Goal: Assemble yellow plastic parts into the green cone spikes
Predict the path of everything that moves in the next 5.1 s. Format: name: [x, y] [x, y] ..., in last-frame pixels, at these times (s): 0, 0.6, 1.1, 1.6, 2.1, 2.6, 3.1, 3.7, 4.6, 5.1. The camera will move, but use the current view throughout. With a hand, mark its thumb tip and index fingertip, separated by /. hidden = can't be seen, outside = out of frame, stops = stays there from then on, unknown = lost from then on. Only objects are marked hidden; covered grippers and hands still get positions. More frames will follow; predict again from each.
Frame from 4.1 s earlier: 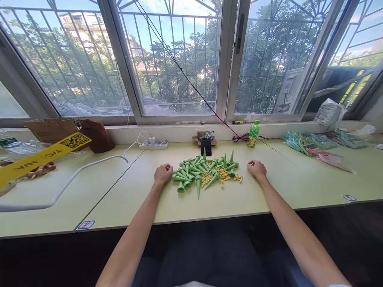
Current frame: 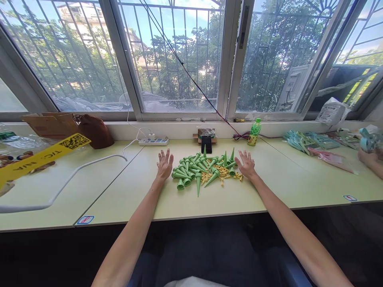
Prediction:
left hand: [172, 154]/[168, 148] [171, 154]/[173, 153] [174, 156]/[178, 160] [175, 157]/[179, 161] [174, 157]/[178, 162] [174, 157]/[178, 162] [173, 158]/[178, 163] [173, 157]/[178, 162] [204, 167]/[205, 163] [196, 162]/[195, 160]
right hand: [235, 157]/[238, 150] [236, 158]/[237, 152] [215, 168]/[213, 160] [206, 167]/[203, 163] [204, 171]/[202, 168] [202, 172]/[201, 169] [205, 170]/[202, 169] [209, 164]/[205, 161] [215, 156]/[212, 157] [208, 166]/[206, 165]

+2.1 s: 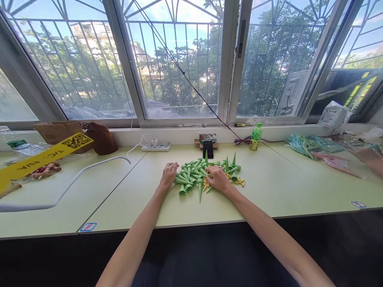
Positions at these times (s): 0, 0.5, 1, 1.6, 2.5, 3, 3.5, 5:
green plastic cone spike: hidden hidden hidden hidden [202, 169] [196, 165] stops
small yellow plastic part: hidden hidden hidden [210, 165] [217, 162] [209, 167] [207, 173] [209, 172]
left hand: [176, 163]/[180, 167] [176, 163]/[180, 167] [176, 163]/[180, 168] [176, 162]/[180, 167] [207, 172]/[207, 168] [198, 167]/[197, 165] stops
right hand: [207, 176]/[204, 172] [205, 177]/[204, 174] [208, 175]/[205, 174] [211, 169]/[208, 166] [218, 161]/[214, 162] [211, 171]/[208, 170] [207, 179]/[207, 179] [209, 173]/[209, 175]

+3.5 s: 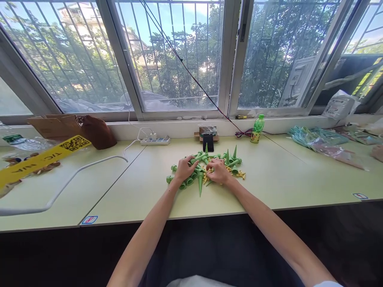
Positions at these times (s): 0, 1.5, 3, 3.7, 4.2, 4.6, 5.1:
green plastic cone spike: [196, 159] [195, 159] [209, 161] stops
small yellow plastic part: [207, 167] [209, 166] [216, 157] [213, 160] stops
left hand: [199, 161]/[197, 160] [198, 159]/[196, 158] [211, 166]/[210, 158] stops
right hand: [207, 172]/[207, 172] [209, 167]/[209, 168] [217, 157]/[216, 158] [214, 160]/[213, 162] stops

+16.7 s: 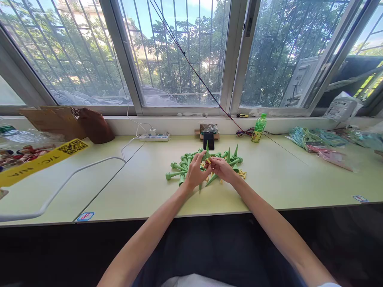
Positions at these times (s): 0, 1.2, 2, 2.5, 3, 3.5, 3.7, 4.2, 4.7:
right hand: [209, 159]/[207, 163] [206, 162]/[209, 162] [206, 163]/[207, 166] [207, 161]/[206, 167] [208, 160]/[206, 166] [203, 164]/[207, 163] [203, 164]/[208, 164] [205, 161]/[206, 165] [209, 159]/[205, 165]

